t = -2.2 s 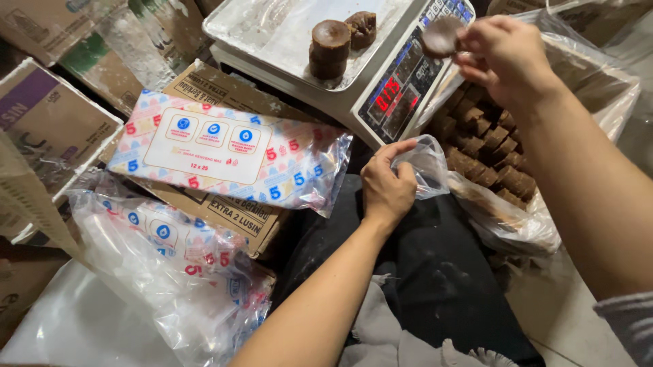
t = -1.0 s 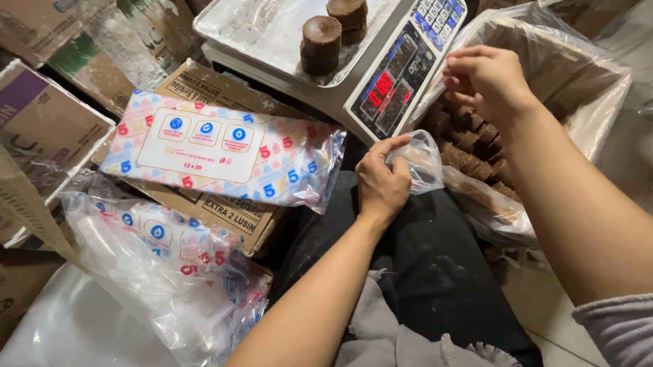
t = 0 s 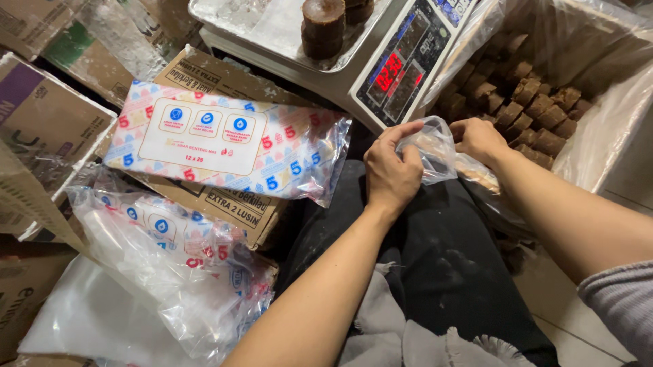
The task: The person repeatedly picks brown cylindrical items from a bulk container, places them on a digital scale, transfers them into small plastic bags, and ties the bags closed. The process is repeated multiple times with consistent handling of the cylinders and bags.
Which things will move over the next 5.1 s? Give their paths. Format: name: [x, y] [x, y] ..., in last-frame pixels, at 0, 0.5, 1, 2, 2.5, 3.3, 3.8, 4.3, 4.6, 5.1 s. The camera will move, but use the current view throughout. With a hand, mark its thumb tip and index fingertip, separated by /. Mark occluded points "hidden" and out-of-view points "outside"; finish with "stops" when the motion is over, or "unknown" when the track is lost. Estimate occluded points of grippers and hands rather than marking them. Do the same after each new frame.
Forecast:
small clear plastic bag: [433, 152] [425, 151] [353, 135] [414, 119] [428, 123] [426, 125] [430, 128] [434, 134] [434, 136] [389, 106]
brown sugar disc: hidden [463, 130] [462, 32] [486, 129] hidden hidden hidden hidden hidden hidden
left hand: [405, 145]/[417, 125] [395, 146]/[405, 123] [346, 72]/[337, 85] [389, 88]/[402, 87] [401, 107]/[427, 107] [399, 107]/[425, 107] [401, 109]/[428, 109] [406, 114]/[432, 114] [405, 116]/[432, 115] [380, 48]/[356, 40]
right hand: [446, 149]/[448, 134] [472, 129]/[478, 121] [492, 20]/[482, 31] [511, 131]/[512, 137] [492, 144]/[516, 144] [511, 126]/[517, 128] [516, 182]/[498, 167] [513, 145]/[509, 146] [483, 168]/[500, 170] [524, 106]/[527, 103]

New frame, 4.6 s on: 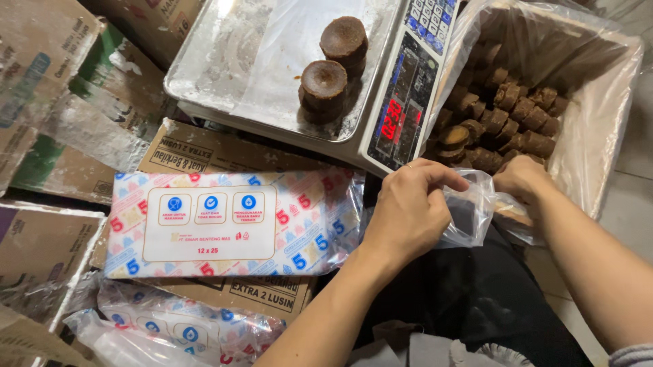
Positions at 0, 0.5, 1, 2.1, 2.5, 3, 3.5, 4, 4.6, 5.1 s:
small clear plastic bag: [468, 210] [416, 187] [356, 191] [356, 256] [408, 286] [414, 286] [435, 265] [474, 229] [463, 211] [461, 226]
dimpled brown sugar disc: [324, 81] [324, 81] [329, 77] [325, 158] [400, 184] [407, 184] [455, 154] hidden hidden hidden
ridged brown sugar disc: hidden [501, 140] [411, 39] [319, 80] stops
left hand: [432, 192]/[459, 186] [398, 133]/[365, 120] [364, 96]/[305, 75] [352, 187]/[305, 165] [430, 227]/[382, 191] [431, 225]/[390, 186] [456, 196]/[420, 161] [493, 155]/[473, 134] [477, 143]/[461, 128] [471, 151]/[454, 136]
right hand: [487, 187]/[502, 185] [526, 134]/[527, 128] [439, 27]/[452, 19] [385, 93]/[381, 98] [435, 176]/[407, 180] [432, 194]/[420, 178] [473, 162]/[477, 154] [489, 141]/[492, 135] [486, 117]/[514, 116] [498, 100]/[515, 97]

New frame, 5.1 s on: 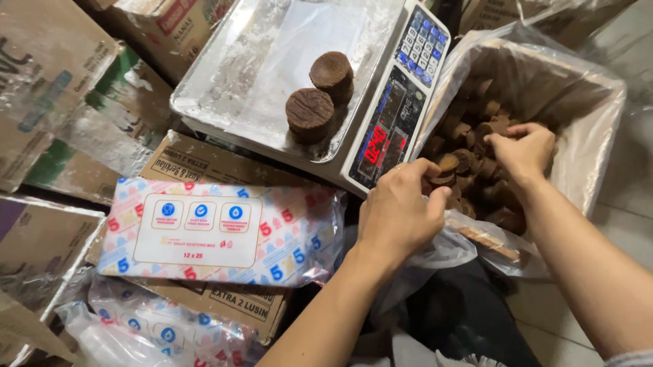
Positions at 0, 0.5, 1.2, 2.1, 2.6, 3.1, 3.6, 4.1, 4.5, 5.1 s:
small clear plastic bag: [434, 257] [384, 283] [353, 305] [357, 309] [359, 269] [285, 239] [269, 220] [274, 231] [293, 206] [305, 203]
brown sugar disc: [331, 70] [331, 70] [331, 70] [378, 50] [387, 61] [460, 126] hidden hidden hidden hidden
ridged brown sugar disc: [309, 108] [309, 108] [309, 108] [309, 108] [309, 108] [309, 108] [309, 108] [301, 112] [307, 108] [288, 107]
brown sugar disc: [494, 133] [325, 105] [284, 128] [284, 128] [284, 128] [284, 128] [284, 128] [283, 119] [293, 115] [255, 139]
stack of brown sugar discs: [309, 131] [309, 131] [309, 131] [309, 131] [309, 131] [309, 131] [309, 131] [298, 127] [303, 127] [277, 138]
left hand: [445, 188]/[432, 172] [369, 202]/[362, 181] [333, 223]/[325, 206] [336, 231]/[329, 212] [319, 234]/[312, 207] [208, 216]/[240, 194] [218, 203]/[217, 186] [223, 212]/[226, 199] [263, 207]/[242, 185] [288, 186]/[281, 146]
right hand: [490, 135]/[506, 134] [346, 114]/[352, 86] [350, 88]/[342, 55] [372, 86]/[378, 5] [375, 92]/[389, 18] [454, 148]/[465, 96] [399, 105]/[416, 62] [287, 148]/[305, 74] [289, 138]/[312, 77] [264, 169]/[266, 82]

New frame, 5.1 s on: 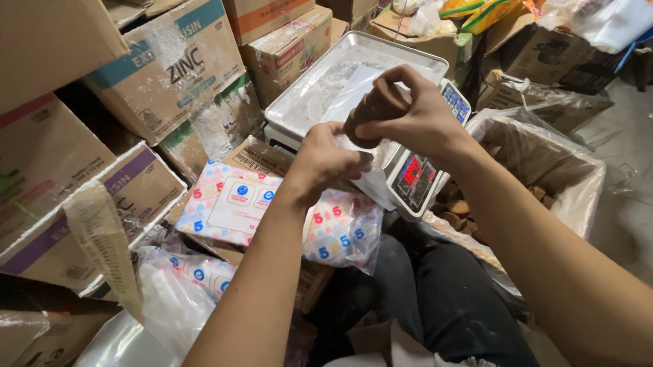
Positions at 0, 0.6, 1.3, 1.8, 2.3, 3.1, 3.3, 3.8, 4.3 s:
small clear plastic bag: [370, 175] [360, 175] [353, 184] [349, 184] [348, 183] [343, 179] [345, 186] [351, 177] [357, 171]
ridged brown sugar disc: [380, 106] [388, 104] [374, 130] [358, 141] hidden hidden hidden hidden hidden
brown sugar disc: [390, 95] [398, 93] [382, 121] [369, 133] [335, 152] [334, 150] hidden hidden hidden
stack of brown sugar discs: [364, 126] [365, 136] [352, 187] [346, 193] [341, 197] [342, 193] [344, 196] [349, 193] [357, 192]
rough brown sugar lump: hidden hidden hidden hidden [384, 123] [348, 127] [338, 140] [351, 158] [366, 163]
left hand: [366, 157]/[360, 138] [358, 158]/[342, 123] [352, 163]/[346, 127] [343, 162]/[337, 120] [335, 161]/[331, 123] [330, 157]/[326, 124] [333, 154]/[324, 126] [343, 144]/[336, 127] [340, 141]/[342, 142]
right hand: [361, 136]/[372, 89] [371, 118]/[380, 87] [356, 148]/[365, 117] [365, 162]/[347, 111] [390, 124]/[400, 100] [361, 141]/[356, 107] [352, 153]/[340, 124] [380, 145]/[377, 130] [394, 121]/[388, 102]

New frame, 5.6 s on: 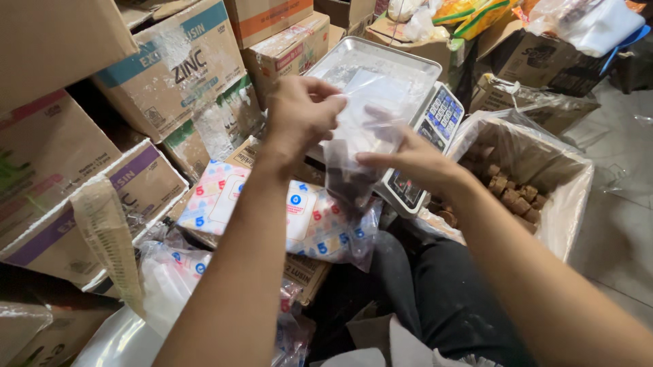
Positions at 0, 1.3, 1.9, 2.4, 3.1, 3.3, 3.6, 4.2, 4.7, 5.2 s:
small clear plastic bag: [357, 163] [337, 204] [333, 192] [342, 168] [529, 198] [564, 138] [487, 177] [434, 212] [447, 242] [460, 243]
stack of brown sugar discs: [351, 189] [325, 213] [326, 197] [328, 182] [541, 237] [587, 153] [526, 180] [425, 225] hidden hidden
rough brown sugar lump: [342, 158] [361, 194] hidden hidden [506, 152] [519, 123] hidden hidden hidden hidden
left hand: [345, 99]/[343, 99] [384, 168]/[387, 170] [368, 166]/[356, 160] [378, 166]/[371, 143] [531, 114]/[539, 112] [497, 92]/[487, 97] [445, 121]/[432, 127] [450, 161]/[451, 165] [467, 202]/[462, 193] [458, 228]/[453, 209]
right hand: [367, 153]/[366, 121] [370, 144]/[385, 140] [355, 160]/[361, 198] [393, 144]/[394, 156] [515, 140]/[486, 131] [478, 128]/[463, 115] [431, 142]/[427, 142] [470, 170]/[457, 176] [464, 183]/[457, 196] [448, 209]/[448, 203]

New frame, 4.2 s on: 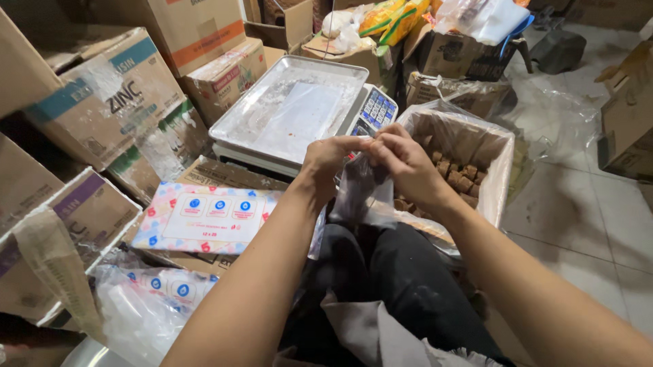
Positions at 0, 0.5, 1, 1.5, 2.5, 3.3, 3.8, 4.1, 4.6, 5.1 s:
small clear plastic bag: [357, 189] [376, 215] [389, 214] [402, 214] [376, 216] [377, 214] [374, 224] [379, 228] [388, 218] [394, 213]
stack of brown sugar discs: [352, 202] hidden hidden hidden [374, 223] [370, 229] [371, 229] [375, 232] hidden hidden
left hand: [362, 142]/[366, 146] [381, 174]/[378, 168] [384, 200]/[379, 185] [390, 202]/[381, 178] [382, 184]/[366, 155] [371, 179]/[363, 160] [381, 190]/[369, 159] [387, 189]/[380, 158] [395, 193]/[396, 182] [393, 203]/[396, 196]
right hand: [375, 145]/[368, 153] [384, 160]/[380, 173] [376, 187]/[377, 182] [387, 190]/[384, 184] [388, 189]/[396, 177] [384, 193]/[378, 176] [390, 194]/[393, 186] [389, 196]/[394, 196] [396, 181]/[399, 186] [399, 183]/[405, 192]

